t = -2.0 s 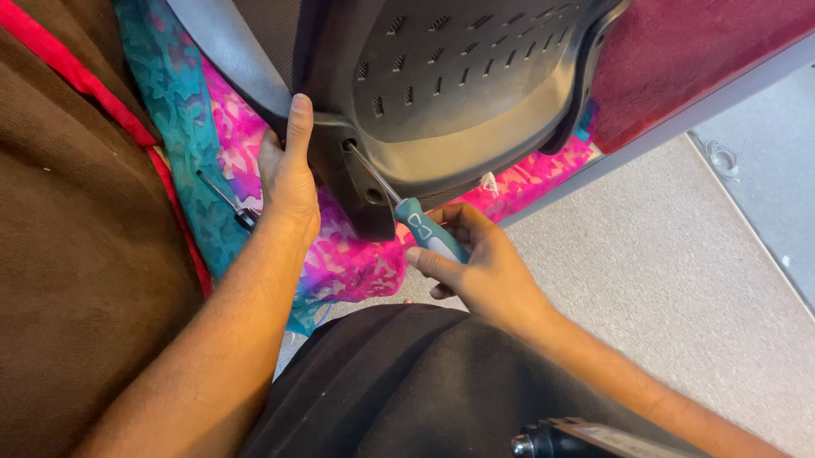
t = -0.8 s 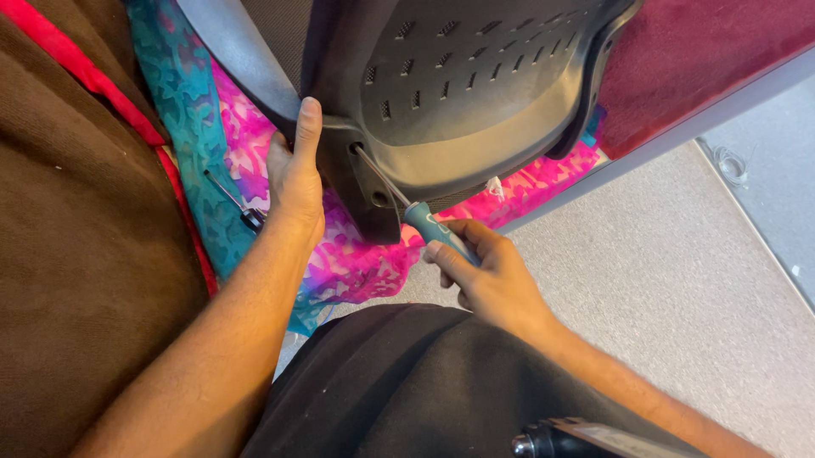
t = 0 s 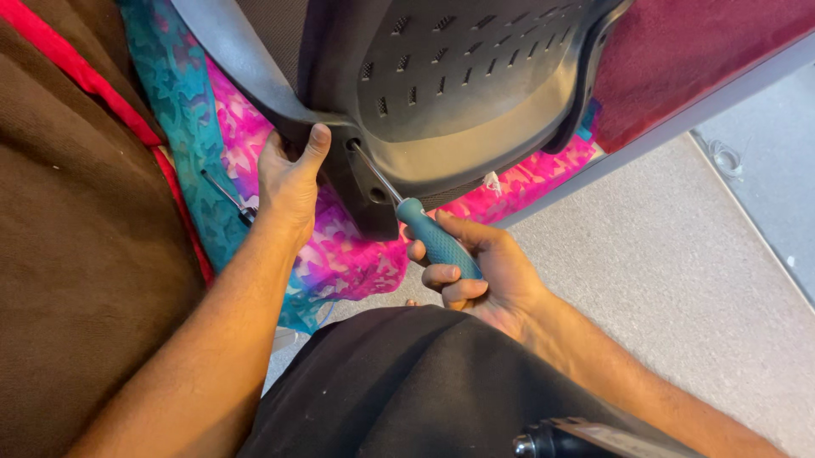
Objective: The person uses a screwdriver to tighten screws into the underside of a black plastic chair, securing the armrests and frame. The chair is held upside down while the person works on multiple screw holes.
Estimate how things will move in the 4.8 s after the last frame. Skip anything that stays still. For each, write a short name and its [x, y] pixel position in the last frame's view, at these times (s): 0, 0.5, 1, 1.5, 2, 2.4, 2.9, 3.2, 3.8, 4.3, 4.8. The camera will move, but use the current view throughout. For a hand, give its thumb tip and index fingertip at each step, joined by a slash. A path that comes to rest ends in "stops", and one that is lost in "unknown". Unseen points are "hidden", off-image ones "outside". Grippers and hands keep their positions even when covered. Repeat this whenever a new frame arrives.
teal-handled screwdriver: [413, 214] [413, 205] [405, 215] [406, 216] [407, 219] [401, 218] [440, 236] [443, 239] [447, 240] [434, 259] [431, 258]
small metal screw: hidden hidden hidden hidden hidden hidden hidden hidden [240, 180] [333, 194] [340, 199]
left hand: [323, 127]/[313, 114] [319, 125]/[310, 112] [322, 127]/[309, 111] [323, 128]/[318, 112] [325, 132]/[318, 123] [311, 132]/[311, 124] [254, 207]/[245, 197] [257, 206]/[246, 197] [248, 182]/[234, 174] [324, 197]/[327, 182] [334, 193]/[340, 178]
right hand: [442, 215]/[420, 225] [441, 212]/[421, 225] [419, 221]/[395, 237] [421, 217]/[396, 237] [409, 227]/[407, 239] [425, 210]/[386, 234] [459, 240]/[430, 255] [456, 249]/[431, 257] [457, 252]/[433, 258] [451, 268]/[441, 290] [448, 276]/[438, 271]

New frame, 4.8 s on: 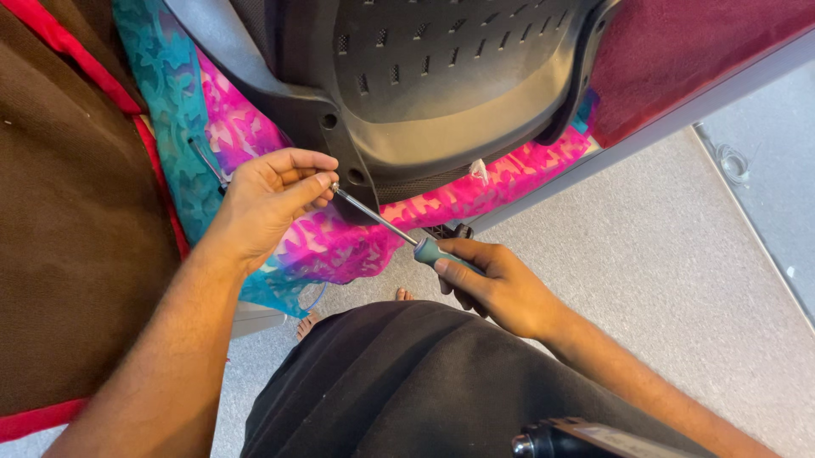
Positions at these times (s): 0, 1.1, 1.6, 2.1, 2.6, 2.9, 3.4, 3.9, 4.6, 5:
teal-handled screwdriver: [424, 249] [432, 257] [423, 246] [423, 250] [413, 254] [416, 249] [412, 239] [415, 232] stops
small metal screw: [332, 186] [368, 188] [370, 177] [371, 174] [375, 171] [368, 171] hidden hidden hidden hidden
left hand: [326, 179]/[333, 164] [363, 173]/[370, 188] [363, 167]/[377, 191] [367, 175]/[374, 195] [375, 171]/[383, 191] [382, 183]/[392, 194] [372, 173]/[381, 186] [377, 174]/[386, 183] [335, 115]/[328, 99] [341, 123]/[336, 114]
right hand: [440, 268]/[431, 263] [439, 269]/[430, 273] [428, 262]/[422, 257] [424, 284]/[434, 238] [419, 267]/[410, 261] [425, 247]/[409, 265] [434, 262]/[419, 269] [437, 255]/[419, 269] [426, 262]/[431, 240] [432, 249]/[425, 246]

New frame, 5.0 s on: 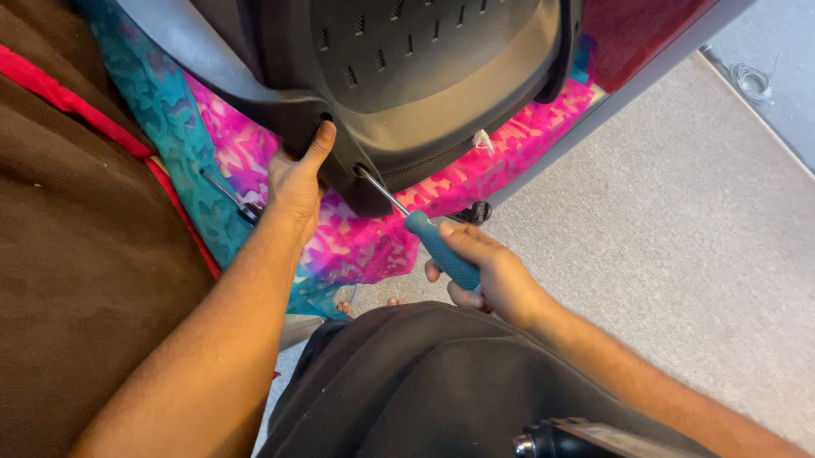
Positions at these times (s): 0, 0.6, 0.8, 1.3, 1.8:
right hand: [437, 240]/[432, 238] [425, 254]/[427, 242] [427, 244]/[418, 246] [428, 230]/[410, 254] [422, 229]/[403, 242]

